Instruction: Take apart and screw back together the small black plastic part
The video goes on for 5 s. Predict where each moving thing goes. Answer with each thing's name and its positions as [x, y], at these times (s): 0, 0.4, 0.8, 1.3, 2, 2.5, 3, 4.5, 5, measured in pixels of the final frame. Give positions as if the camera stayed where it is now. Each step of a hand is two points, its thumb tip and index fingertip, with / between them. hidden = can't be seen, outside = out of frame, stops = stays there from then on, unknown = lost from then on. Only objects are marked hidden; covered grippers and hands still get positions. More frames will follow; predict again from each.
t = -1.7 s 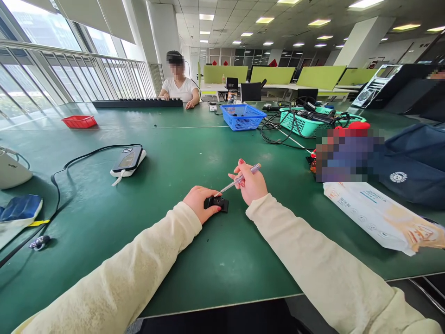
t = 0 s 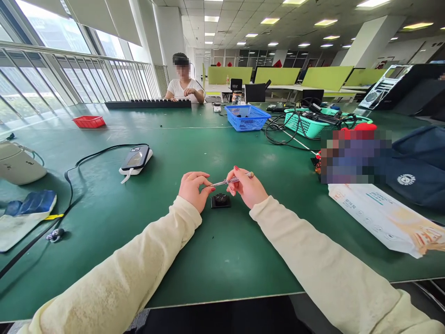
clear-handled tester screwdriver: [232, 180] [234, 175] [234, 174] [239, 173] [243, 176] [239, 175] hidden [241, 174] [240, 174]
left hand: [210, 187]/[210, 190] [211, 184]/[212, 183] [212, 185]/[216, 191] [218, 191]/[221, 193] [223, 206]/[218, 196] stops
right hand: [233, 166]/[228, 182] [239, 163]/[233, 173] [239, 163]/[235, 170] [241, 160]/[239, 171] [244, 165]/[246, 169] [234, 169]/[238, 173] unknown

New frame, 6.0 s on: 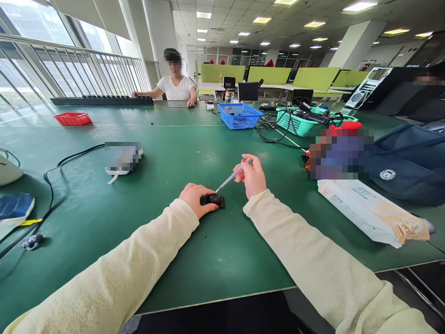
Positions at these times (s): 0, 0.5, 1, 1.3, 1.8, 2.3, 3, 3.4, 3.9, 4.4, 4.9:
left hand: [216, 206]/[215, 195] [215, 206]/[215, 195] [215, 206]/[214, 195] [215, 206]/[214, 195] [215, 206]/[214, 194] [217, 205]/[215, 195] [202, 184]/[207, 183] [203, 186]/[207, 188] [213, 196]/[209, 191] [214, 206]/[212, 195] [215, 206]/[212, 196]
right hand: [240, 157]/[243, 157] [238, 158]/[242, 155] [237, 158]/[242, 155] [237, 158]/[242, 156] [232, 162]/[239, 161] [244, 155]/[251, 160] [243, 156]/[247, 158] [242, 156]/[246, 158] [243, 157]/[246, 157] [242, 160]/[243, 155] [242, 161]/[242, 155]

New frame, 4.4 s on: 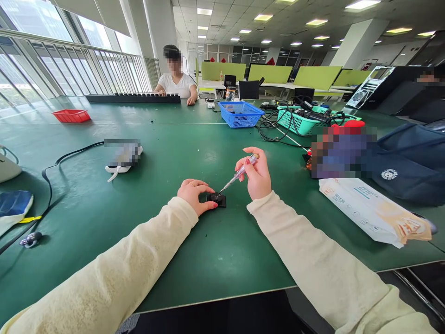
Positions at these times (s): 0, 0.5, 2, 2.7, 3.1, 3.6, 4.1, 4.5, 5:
right hand: [244, 157]/[244, 153] [243, 159]/[244, 153] [243, 157]/[243, 153] [239, 157]/[239, 153] [236, 156]/[240, 153] [236, 157]/[241, 158] stops

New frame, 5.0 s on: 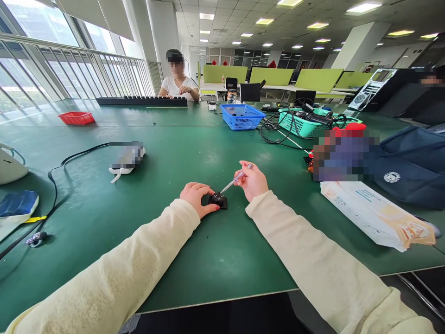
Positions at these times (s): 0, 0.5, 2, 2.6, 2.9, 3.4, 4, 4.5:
clear-handled tester screwdriver: [237, 178] [239, 184] [223, 179] [233, 173] [225, 180] [230, 172] [223, 176] [250, 168]
black plastic socket housing: [218, 200] [218, 200] [215, 196] [212, 195] stops
flat black plastic plate: [222, 205] [223, 204] [220, 201] [217, 198] [217, 199] [217, 198] [217, 197] [199, 185]
left hand: [216, 206]/[213, 195] [217, 205]/[215, 195] [214, 203]/[215, 189] [211, 200]/[213, 187] [211, 201]/[213, 188] [210, 200]/[213, 187] [209, 198]/[213, 186] [193, 190]/[198, 180]
right hand: [241, 162]/[242, 162] [239, 159]/[238, 160] [222, 178]/[215, 161] [225, 172]/[233, 156] [216, 179]/[224, 165] [225, 171]/[232, 156] [220, 177]/[218, 164] [258, 155]/[265, 153]

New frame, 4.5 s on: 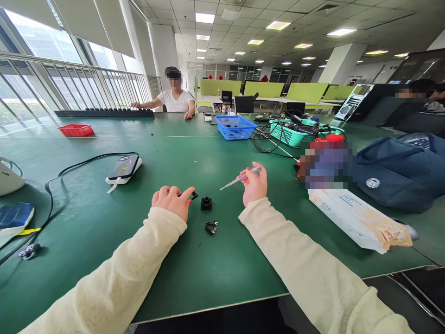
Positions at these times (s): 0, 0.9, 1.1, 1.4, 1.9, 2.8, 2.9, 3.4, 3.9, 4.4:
clear-handled tester screwdriver: [241, 178] [235, 180] [232, 183] [231, 184] [227, 186] [221, 191] stops
black plastic socket housing: [207, 203] [207, 201] [199, 201] [169, 203] [91, 208] [101, 206] stops
black insert with metal terminals: [211, 227] [211, 212] [203, 211] hidden hidden [89, 217] [88, 217] hidden hidden hidden
flat black plastic plate: [193, 196] hidden hidden hidden hidden hidden hidden hidden [90, 195] hidden
left hand: [188, 200]/[192, 191] [209, 216]/[216, 209] [200, 215]/[208, 209] [174, 221]/[184, 216] [94, 210]/[109, 196] [99, 209]/[92, 200] [99, 210]/[91, 201] unknown
right hand: [247, 166]/[254, 164] [239, 169]/[245, 163] [235, 171]/[242, 165] [235, 172]/[241, 166] [227, 173]/[233, 167] [221, 179]/[225, 171] stops

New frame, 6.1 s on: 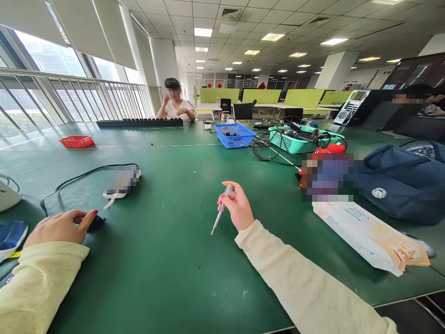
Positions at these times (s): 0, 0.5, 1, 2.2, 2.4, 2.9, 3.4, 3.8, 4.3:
black plastic socket housing: [96, 223] [96, 223] [96, 223] [94, 223] [92, 223] [91, 225] [87, 226] [87, 228] [88, 218]

